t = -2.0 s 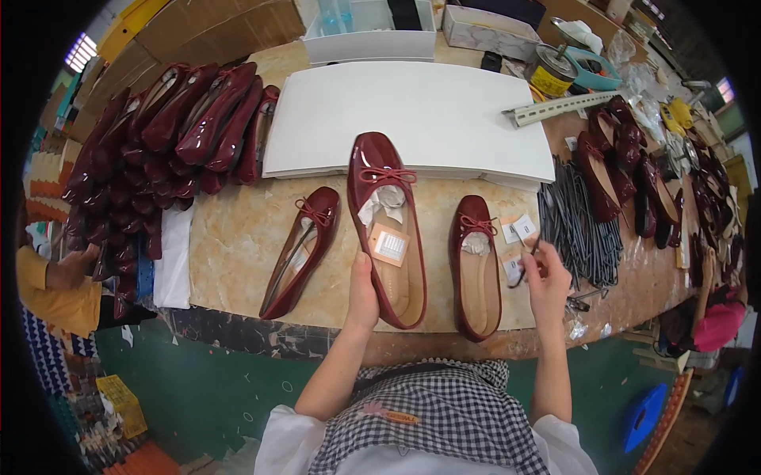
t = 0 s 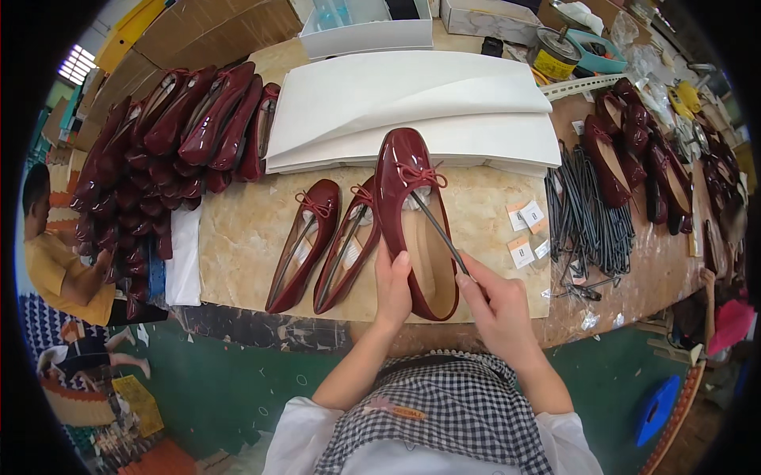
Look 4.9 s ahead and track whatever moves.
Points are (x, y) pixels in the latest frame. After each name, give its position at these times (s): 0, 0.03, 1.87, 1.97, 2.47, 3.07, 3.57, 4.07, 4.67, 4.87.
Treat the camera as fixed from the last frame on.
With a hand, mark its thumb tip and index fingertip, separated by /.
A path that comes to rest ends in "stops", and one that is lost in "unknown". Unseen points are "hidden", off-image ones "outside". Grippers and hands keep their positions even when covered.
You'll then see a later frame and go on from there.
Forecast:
burgundy ballet flat: hidden hidden (675, 161) (662, 152) (471, 197) (325, 238) (337, 244) (360, 279) stops
burgundy ballet flat: hidden hidden (665, 179) (656, 176) (515, 287) (400, 250) stops
burgundy ballet flat: hidden hidden hidden hidden (705, 209) (685, 194) (684, 215) (472, 250) (462, 236) (462, 236)
white tissue paper: hidden hidden hidden hidden hidden hidden (395, 112) (408, 104) (453, 278) (486, 266)
left hand: (403, 248)/(399, 218) (403, 251)/(400, 218) (180, 84)/(181, 73) (201, 87)/(205, 73) (483, 260)/(517, 219) (349, 274)/(334, 276) (333, 255)/(319, 267) (405, 115)/(388, 89) (449, 286)/(447, 251) (468, 245)/(469, 224)
right hand: (465, 279)/(461, 249) (465, 275)/(462, 245) (665, 155)/(673, 160) (656, 135)/(655, 144) (540, 264)/(529, 252) (679, 206)/(686, 195) (690, 220)/(691, 223) (460, 325)/(467, 317) (473, 306)/(475, 255) (495, 276)/(503, 236)

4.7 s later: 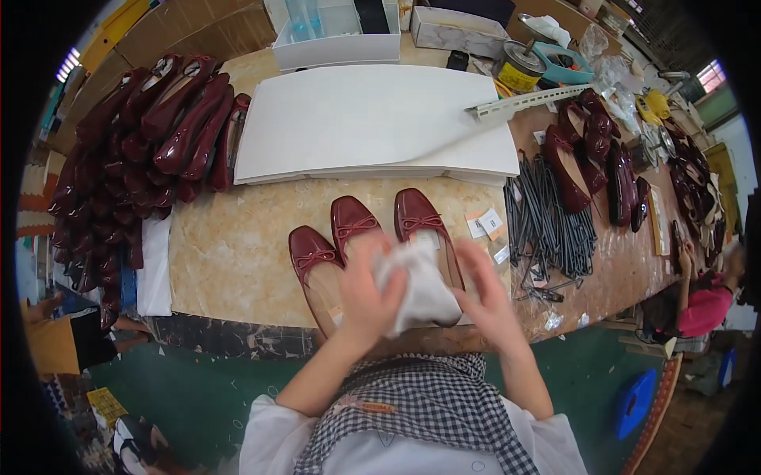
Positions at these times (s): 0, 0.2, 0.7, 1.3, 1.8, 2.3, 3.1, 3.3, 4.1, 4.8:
white tissue paper: (416, 283) (448, 271) (408, 252) (420, 230) stops
white tissue paper: hidden hidden (382, 112) (365, 107) (423, 268) (411, 228) (360, 234) stops
white tissue paper: hidden hidden hidden hidden (380, 125) (380, 125) (380, 125) (371, 122) (373, 251) (322, 269)
left hand: (413, 291)/(409, 257) (431, 251)/(431, 231) (466, 333)/(444, 300) (377, 107)/(371, 82) (427, 326)/(419, 309) (393, 291)/(386, 275) (382, 147)/(365, 123) (368, 127)/(360, 103) (316, 281)/(322, 259) (377, 344)/(364, 328)
right hand: (436, 310)/(437, 261) (457, 281)/(464, 242) (422, 249)/(421, 226) (459, 260)/(460, 230) (422, 268)/(403, 258) (398, 250)/(392, 227) (397, 257)/(391, 220) (433, 273)/(431, 240) (356, 273)/(343, 236) (324, 257)/(323, 229)

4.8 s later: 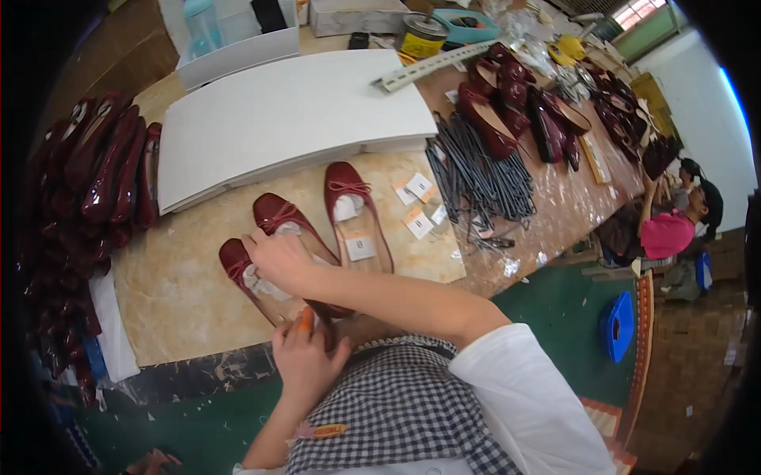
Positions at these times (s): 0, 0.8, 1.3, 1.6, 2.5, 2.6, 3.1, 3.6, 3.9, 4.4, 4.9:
burgundy ballet flat: (262, 285) (266, 263) (257, 244) (260, 255) (209, 291) stops
burgundy ballet flat: (291, 237) (291, 237) (291, 237) (291, 237) (269, 275) (295, 269) (264, 246) (284, 254) (247, 282) stops
burgundy ballet flat: (357, 226) (357, 226) (357, 226) (357, 226) (357, 226) (357, 226) (357, 226) (357, 226) (357, 226) (342, 237) (283, 233)
dark plastic shoe stick: hidden (475, 131) (294, 242) (282, 234) (206, 299) stops
dark plastic shoe stick: hidden hidden hidden hidden (492, 187) (445, 200) (295, 243) (289, 257) (272, 272) (245, 297) (245, 297)
dark plastic shoe stick: hidden hidden hidden hidden hidden hidden hidden hidden hidden (457, 191) (303, 237)
white tissue paper: (347, 208) (347, 208) (347, 208) (347, 208) (347, 208) (347, 208) (347, 208) (347, 208) (347, 208) (339, 206) (272, 214)
white tissue paper: (288, 230) (288, 230) (288, 230) (288, 230) (261, 265) (276, 246) (253, 220) hidden hidden hidden hidden
white tissue paper: (266, 283) (266, 242) (269, 230) (268, 235) hidden hidden hidden hidden hidden hidden hidden
left hand: (338, 339)/(320, 327) (227, 303)/(278, 271) (226, 287)/(252, 248) (240, 303)/(262, 255) (266, 291)/(277, 276) (271, 282)/(299, 268) (259, 270)/(270, 247) (274, 294)/(296, 269) (313, 269)/(289, 249) (329, 248)/(347, 242) (275, 260)/(284, 236)
right hand: (262, 268)/(253, 240) (477, 163)/(482, 159) (317, 274)/(301, 256) (284, 265)/(277, 236) (499, 164)/(489, 162) (461, 184)/(456, 178) (328, 275)/(316, 254) (309, 289)/(303, 261) (467, 166)/(475, 166) (458, 192)/(456, 179) (351, 276)/(337, 256)

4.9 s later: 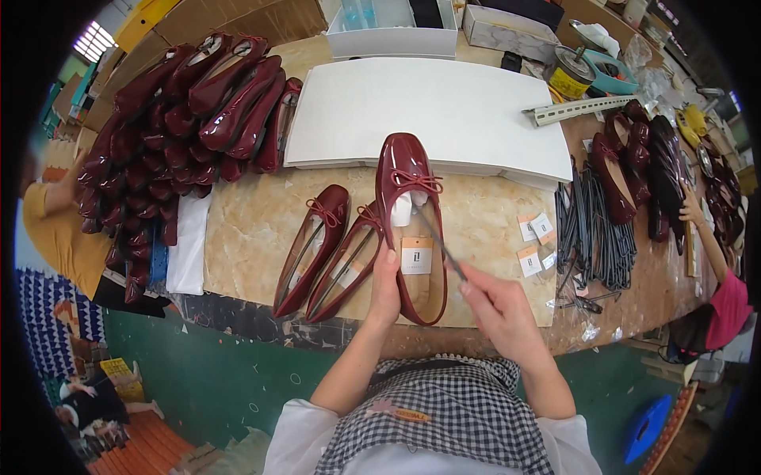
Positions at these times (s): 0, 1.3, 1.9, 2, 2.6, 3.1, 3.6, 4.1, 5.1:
burgundy ballet flat: (411, 228) (393, 263) (406, 267) (406, 267) (406, 267) (406, 267) (406, 267) hidden hidden
dark plastic shoe stick: (439, 242) (387, 276) (403, 277) (403, 277) (403, 277) (403, 277) (403, 277) hidden hidden
white tissue paper: (407, 207) (400, 237) (404, 237) (404, 237) (404, 237) (404, 237) (404, 237) hidden hidden
stack of white fabric bags: (188, 243) (188, 243) (188, 243) (188, 243) (190, 246) (189, 241) (203, 241) (313, 358) (348, 171)
left hand: (392, 249)/(404, 228) (375, 273)/(351, 244) (207, 281)/(203, 260) (208, 283)/(199, 258) (187, 285)/(187, 276) (195, 284)/(193, 273) (243, 251)/(236, 243) (311, 382)/(322, 361) (342, 172)/(358, 196)
right hand: (463, 291)/(455, 268) (388, 305)/(407, 263) (425, 312)/(428, 274) (426, 315)/(423, 276) (429, 309)/(422, 278) (427, 309)/(418, 280) (436, 309)/(423, 282) (353, 359)/(319, 261) (416, 160)/(409, 158)

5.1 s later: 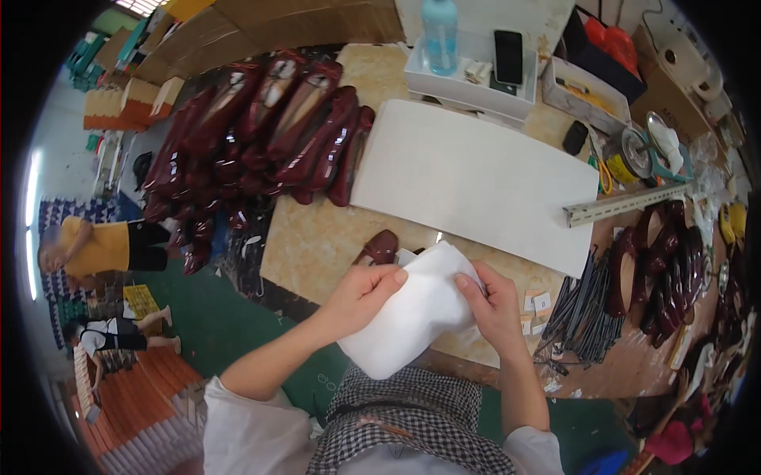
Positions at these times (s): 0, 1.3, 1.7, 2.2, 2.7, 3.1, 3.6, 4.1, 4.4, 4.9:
burgundy ballet flat: hidden (438, 300) (340, 321) (197, 308) hidden hidden hidden hidden hidden hidden
dark plastic shoe stick: hidden (434, 308) (343, 331) hidden hidden hidden hidden hidden hidden hidden
stack of white fabric bags: (410, 309) (203, 329) (215, 330) (130, 301) (115, 256) (119, 249) (117, 252) (124, 244) (113, 250) (116, 222)
white fabric bag: hidden hidden hidden (273, 273) (261, 40) (263, 57) stops
white fabric bag: hidden hidden hidden hidden hidden hidden (158, 260) (169, 247) (140, 244) (108, 143)
burgundy ballet flat: hidden hidden hidden (173, 175) (173, 175) (173, 175) (173, 175) (154, 230) (176, 264) hidden
left hand: (405, 280)/(412, 288) (229, 309)/(228, 306) (240, 304)/(241, 304) (180, 331)/(180, 332) (138, 240)/(144, 248) (143, 240)/(150, 242) (142, 238)/(144, 240) (147, 229)/(148, 233) (142, 267)/(142, 272) (135, 212)/(140, 218)
right hand: (456, 280)/(454, 267) (402, 325)/(416, 310) (360, 375)/(357, 349) (199, 317)/(198, 307) (152, 249)/(156, 244) (144, 249)/(152, 247) (166, 242)/(166, 232) (148, 263)/(145, 232) (159, 253)/(164, 245) (141, 219)/(147, 218)

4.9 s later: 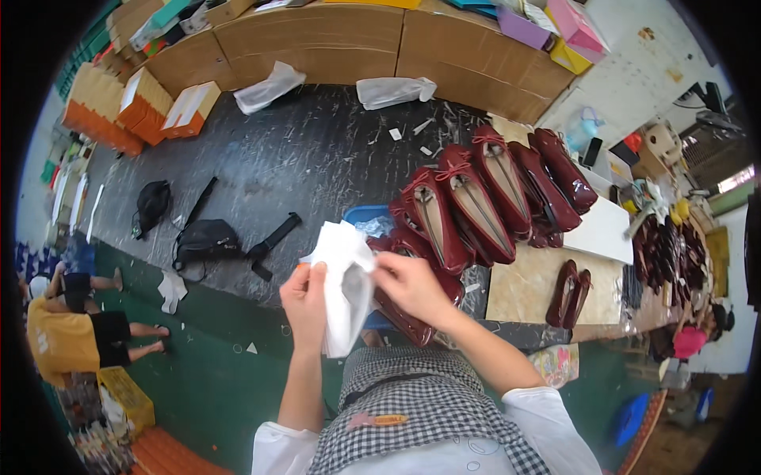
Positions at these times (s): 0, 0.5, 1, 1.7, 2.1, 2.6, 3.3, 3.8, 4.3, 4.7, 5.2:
stack of white fabric bags: (339, 285) (339, 274) (278, 281) (322, 268) (296, 287) (331, 276) (320, 297) (349, 270) (310, 283) (343, 280) (358, 265)
white fabric bag: (357, 289) (368, 281) (280, 113) (250, 113) (250, 113) (250, 113) (250, 113) hidden hidden hidden hidden
white fabric bag: hidden hidden (315, 274) (350, 267) (265, 88) (266, 103) stops
white fabric bag: hidden hidden hidden hidden (319, 297) (354, 286) (311, 99) stops
white fabric bag: hidden hidden hidden hidden hidden hidden (356, 306) (371, 279) (276, 111) stops
white fabric bag: hidden hidden hidden hidden hidden hidden hidden hidden (332, 289) (358, 286) (436, 139)
burgundy ballet flat: (476, 204) (480, 222) hidden hidden hidden hidden hidden hidden hidden hidden hidden
burgundy ballet flat: (435, 221) (435, 221) (435, 221) (376, 312) hidden hidden hidden hidden hidden hidden hidden
burgundy ballet flat: hidden hidden (459, 205) (459, 205) (459, 205) (427, 282) hidden hidden hidden hidden hidden
burgundy ballet flat: hidden hidden hidden hidden (475, 189) (475, 189) (475, 189) (409, 291) hidden hidden hidden
left hand: (318, 266)/(325, 277) (348, 249)/(339, 253) (268, 262)/(277, 280) (348, 271)/(340, 278) (277, 268)/(284, 282) (343, 255)/(337, 260) (307, 273)/(306, 279) (362, 265)/(357, 264) (285, 265)/(293, 280) (347, 253)/(340, 258) (360, 258)/(361, 259)
right hand: (373, 277)/(377, 276) (530, 268)/(522, 236) (289, 258)/(290, 253) (413, 325)/(403, 294) (309, 274)/(316, 273) (478, 313)/(468, 283) (447, 239)/(453, 226) (446, 318)/(448, 299) (352, 267)/(354, 263) (468, 272)/(470, 257) (413, 241)/(411, 223)

